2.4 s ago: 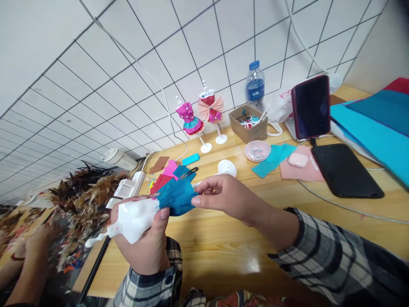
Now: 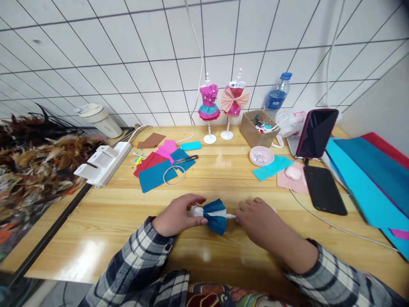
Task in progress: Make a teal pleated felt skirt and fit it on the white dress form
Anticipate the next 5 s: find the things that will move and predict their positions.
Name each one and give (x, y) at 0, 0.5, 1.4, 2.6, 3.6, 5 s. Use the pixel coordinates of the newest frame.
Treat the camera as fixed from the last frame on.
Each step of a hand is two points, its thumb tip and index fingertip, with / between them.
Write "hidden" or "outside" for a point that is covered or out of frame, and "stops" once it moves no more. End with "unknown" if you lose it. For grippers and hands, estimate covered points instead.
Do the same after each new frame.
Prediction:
white dress form with teal pleated skirt: (215, 215) (219, 219) (220, 217) (220, 215) (220, 219) (225, 219)
left hand: (207, 220)/(206, 200) (204, 231)/(207, 200) (210, 227)/(209, 210) (217, 234)/(211, 209) (214, 228)/(215, 217) (214, 227)/(216, 217)
right hand: (240, 221)/(240, 223) (267, 195)/(262, 193) (262, 183)/(259, 186) (218, 219)/(213, 220) (222, 216)/(214, 215) (219, 208)/(218, 208)

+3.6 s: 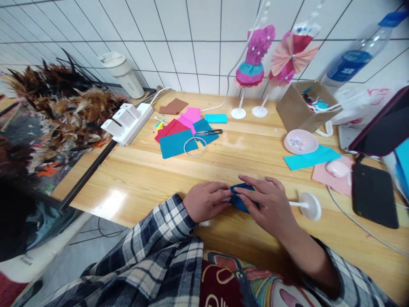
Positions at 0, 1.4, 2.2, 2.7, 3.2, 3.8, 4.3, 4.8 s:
right hand: (243, 195)/(233, 192) (238, 186)/(237, 187) (242, 191)/(238, 193) (243, 192)/(238, 193) (247, 194)/(238, 189) (252, 193)/(247, 188) (241, 195)/(238, 193) (240, 195)/(237, 195)

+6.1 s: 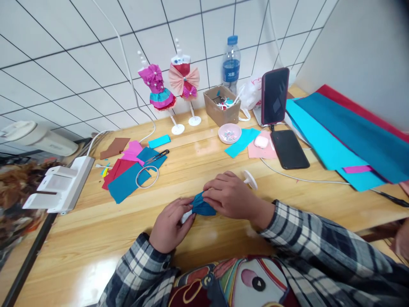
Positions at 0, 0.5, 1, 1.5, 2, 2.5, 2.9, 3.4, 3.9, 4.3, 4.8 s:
white dress form with teal pleated skirt: (203, 205) (202, 206) (201, 206) (199, 206) (199, 206) (201, 205) (204, 204) (178, 194) (178, 164) (175, 178) (174, 185)
left hand: (192, 215)/(193, 209) (192, 216)/(194, 210) (192, 221)/(191, 202) (191, 209)/(192, 208) (189, 211)/(195, 209) (191, 218)/(195, 210) (194, 215)/(198, 209) (149, 216)/(169, 210) (132, 181)/(133, 147) (177, 177)/(165, 143) (169, 175)/(164, 147)
right hand: (205, 202)/(205, 199) (203, 199)/(205, 199) (205, 201)/(207, 201) (202, 205)/(200, 203) (205, 206)/(206, 207) (217, 201)/(213, 200) (231, 184)/(225, 183) (208, 193)/(204, 187) (193, 184)/(186, 190) (191, 195)/(192, 205) (193, 198)/(196, 207)

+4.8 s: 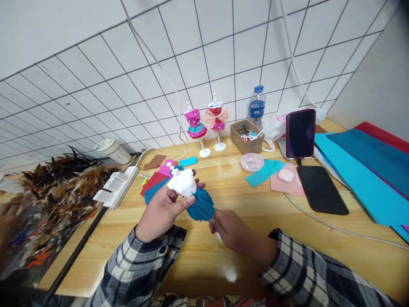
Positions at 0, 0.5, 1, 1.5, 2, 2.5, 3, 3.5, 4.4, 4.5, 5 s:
white dress form with teal pleated skirt: (199, 203) (200, 203) (201, 201) (199, 211) (192, 196) (189, 200) (192, 202) (194, 205) (194, 208) (195, 211) (190, 213)
left hand: (198, 195)/(196, 171) (193, 213)/(196, 176) (181, 190)/(188, 166) (175, 210)/(189, 169) (190, 200)/(177, 166) (191, 202)/(176, 174) (193, 204)/(177, 175) (204, 212)/(189, 183) (202, 218)/(183, 185) (204, 218)/(183, 189) (188, 209)/(174, 189)
right hand: (212, 219)/(214, 229) (207, 224)/(212, 238) (216, 235)/(212, 237) (225, 232)/(218, 245) (219, 205)/(219, 194) (197, 205)/(198, 202) (203, 204)/(202, 197) (202, 207)/(197, 205) (200, 214)/(197, 215) (201, 215)/(197, 218) (204, 213)/(200, 203)

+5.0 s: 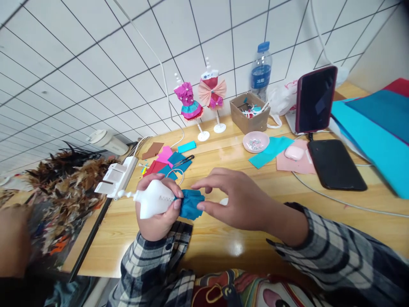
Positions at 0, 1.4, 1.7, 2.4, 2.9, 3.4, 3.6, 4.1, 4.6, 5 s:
white dress form with teal pleated skirt: (184, 203) (166, 184) (165, 187) (171, 199) (193, 195) (196, 197) (196, 195) (198, 196) (191, 201) (202, 204)
left hand: (182, 199)/(163, 178) (145, 202)/(128, 162) (124, 204)/(142, 162) (155, 189)/(150, 172) (176, 191)/(182, 172) (192, 204)/(185, 180) (194, 200)/(179, 177) (199, 207)/(181, 185) (179, 207)/(161, 185) (181, 212)/(175, 192)
right hand: (201, 202)/(195, 191) (214, 189)/(199, 188) (204, 209)/(189, 219) (206, 213)/(193, 220) (202, 196)/(199, 192) (204, 194)/(204, 195) (204, 193)/(205, 194) (207, 205)/(205, 205) (250, 192)/(246, 178) (264, 206)/(257, 199)

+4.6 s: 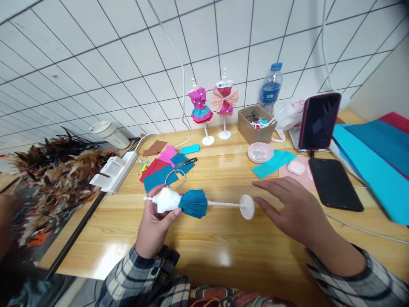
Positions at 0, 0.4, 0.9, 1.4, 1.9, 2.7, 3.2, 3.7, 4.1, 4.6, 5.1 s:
white dress form with teal pleated skirt: (192, 203) (207, 207) (206, 203) stops
thin roll of white tape: (175, 178) (175, 178) (174, 181) (177, 193) (187, 191) (176, 191) (174, 194) (179, 194) (178, 192) (147, 180) (156, 181)
small strip of white tape: hidden hidden hidden hidden hidden hidden hidden hidden hidden (190, 222) (204, 214)
left hand: (183, 208)/(164, 184) (181, 214)/(176, 192) (174, 189)/(174, 189) (175, 216)/(178, 204) (188, 217)/(187, 201) (188, 213)/(195, 204) (189, 212)/(195, 196) (190, 211)/(199, 195) (188, 211)/(192, 199) (144, 191)/(151, 187) (176, 206)/(190, 205)
right hand: (255, 200)/(251, 185) (266, 215)/(259, 208) (270, 204)/(270, 188) (197, 211)/(196, 198) (195, 202)/(192, 192) (191, 207)/(185, 204) (192, 205)/(187, 193) (196, 204)/(194, 204) (195, 201)/(191, 200) (197, 219)/(194, 225) (208, 208)/(211, 214)

